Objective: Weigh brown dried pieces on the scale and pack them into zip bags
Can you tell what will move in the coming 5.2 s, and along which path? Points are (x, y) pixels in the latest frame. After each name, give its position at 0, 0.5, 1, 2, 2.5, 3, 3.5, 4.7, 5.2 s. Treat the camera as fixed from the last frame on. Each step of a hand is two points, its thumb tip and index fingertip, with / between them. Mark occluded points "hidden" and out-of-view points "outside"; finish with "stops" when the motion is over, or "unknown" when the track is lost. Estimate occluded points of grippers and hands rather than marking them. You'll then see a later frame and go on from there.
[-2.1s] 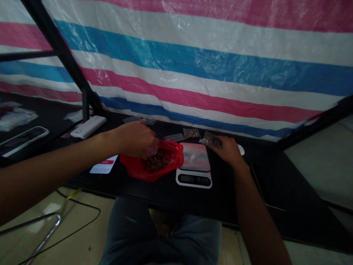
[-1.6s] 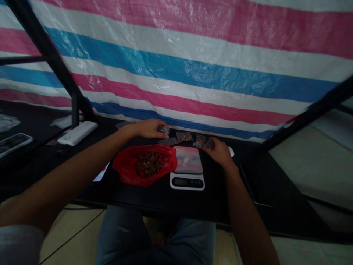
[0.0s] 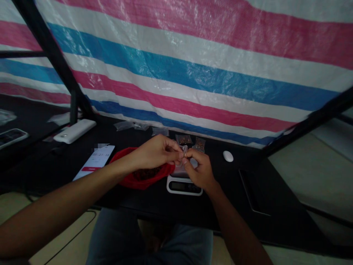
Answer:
small clear zip bag: (184, 155) (179, 157) (171, 161) (142, 156) (141, 157) (139, 158) (140, 159) (165, 138) hidden
left hand: (183, 158)/(183, 162) (179, 168)/(177, 151) (176, 170)/(176, 158) (138, 154)/(138, 153) (138, 158)/(138, 153) (137, 154)/(137, 153) (137, 160)/(139, 156) (172, 134)/(169, 136) (200, 142)/(189, 150)
right hand: (182, 159)/(185, 166) (184, 158)/(183, 166) (180, 160)/(178, 168) (189, 151)/(186, 159) (189, 151)/(186, 159) (189, 149)/(187, 158) (199, 141)/(197, 148) (207, 138)/(207, 142) (197, 145)/(193, 143)

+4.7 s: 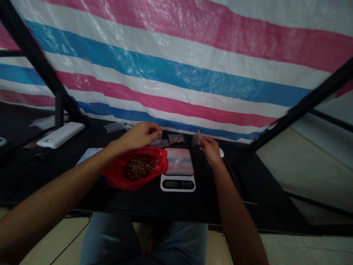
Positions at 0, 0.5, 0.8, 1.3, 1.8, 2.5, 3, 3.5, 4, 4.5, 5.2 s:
small clear zip bag: (197, 139) (186, 138) (183, 142) (176, 143) (168, 152) (136, 160) (138, 159) (137, 158) (151, 140) (156, 133) hidden
left hand: (163, 133)/(161, 136) (190, 139)/(180, 148) (183, 144)/(181, 152) (181, 154)/(172, 146) (177, 161)/(176, 146) (133, 164)/(135, 155) (135, 160)/(137, 157) (133, 157)/(135, 157) (150, 146)/(151, 142) (159, 135)/(160, 125) (172, 140)/(171, 139)
right hand: (198, 136)/(199, 140) (188, 142)/(184, 141) (184, 146)/(183, 149) (183, 149)/(182, 152) (175, 154)/(174, 156) (185, 145)/(184, 146) (186, 144)/(185, 146) (186, 143)/(185, 146) (190, 140)/(189, 141) stops

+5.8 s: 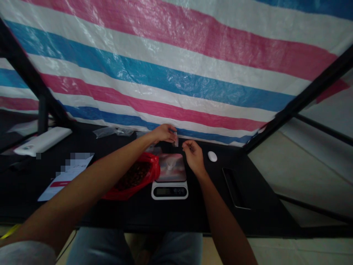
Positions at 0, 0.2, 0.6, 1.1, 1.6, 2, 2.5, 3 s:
small clear zip bag: (175, 138) (179, 138) (172, 155) (164, 162) (159, 166) (150, 167) (120, 161) (121, 167)
left hand: (179, 139)/(177, 133) (183, 141)/(182, 133) (182, 151)/(181, 142) (174, 155)/(173, 145) (163, 158)/(166, 151) (168, 175)/(171, 157) (134, 166)/(133, 162) (119, 169)/(123, 165)
right hand: (183, 144)/(183, 145) (180, 144)/(182, 148) (177, 152)/(178, 155) (169, 157)/(170, 161) (169, 159)/(173, 168) (167, 162)/(170, 171) (173, 155)/(171, 164) (173, 154)/(171, 163)

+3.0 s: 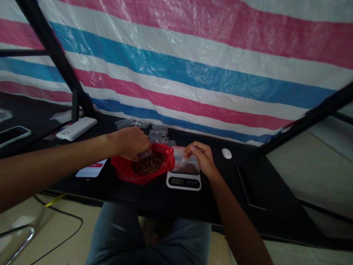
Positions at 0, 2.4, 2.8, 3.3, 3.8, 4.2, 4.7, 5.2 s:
small clear zip bag: (145, 153) (172, 132) (167, 131) (167, 131) (167, 131) (167, 131) (167, 131) hidden
pinch of brown dried pieces: hidden hidden hidden hidden hidden hidden (154, 153) (190, 154)
left hand: (139, 156)/(142, 153) (168, 141)/(173, 129) (174, 139)/(173, 119) (162, 135)/(159, 138) unknown
right hand: (189, 146)/(186, 154) (190, 144)/(187, 153) (189, 144)/(187, 153) (191, 142)/(189, 152) (190, 143)/(189, 152) (191, 143)/(189, 152) (193, 142)/(191, 150) (198, 138)/(196, 147)

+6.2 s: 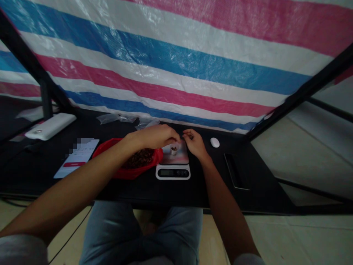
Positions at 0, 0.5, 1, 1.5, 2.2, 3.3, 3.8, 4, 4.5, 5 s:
pinch of brown dried pieces: hidden hidden hidden hidden (147, 157) (181, 149) (183, 150) (182, 150) (181, 150) hidden
left hand: (173, 142)/(179, 147) (136, 150)/(140, 151) (141, 155)/(146, 152) (146, 159)/(151, 160) (146, 153)/(147, 158) (181, 146)/(182, 149) (183, 148)/(186, 153) (182, 149)/(185, 154) (181, 149)/(184, 153) (179, 155)/(182, 157)
right hand: (183, 135)/(182, 134) (185, 141)/(180, 140) (188, 145)/(185, 142) (189, 145)/(186, 142) (189, 144)/(186, 142) (188, 143)/(185, 142) (188, 144)/(185, 141) (188, 144)/(185, 141) (191, 150)/(190, 150) (188, 152)/(186, 154)

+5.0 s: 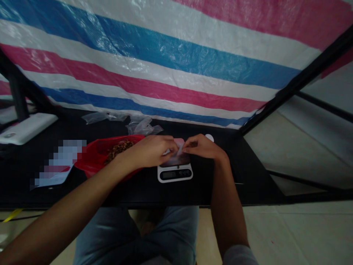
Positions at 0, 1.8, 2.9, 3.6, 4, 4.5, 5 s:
right hand: (183, 150)/(181, 152) (180, 137)/(177, 139) stops

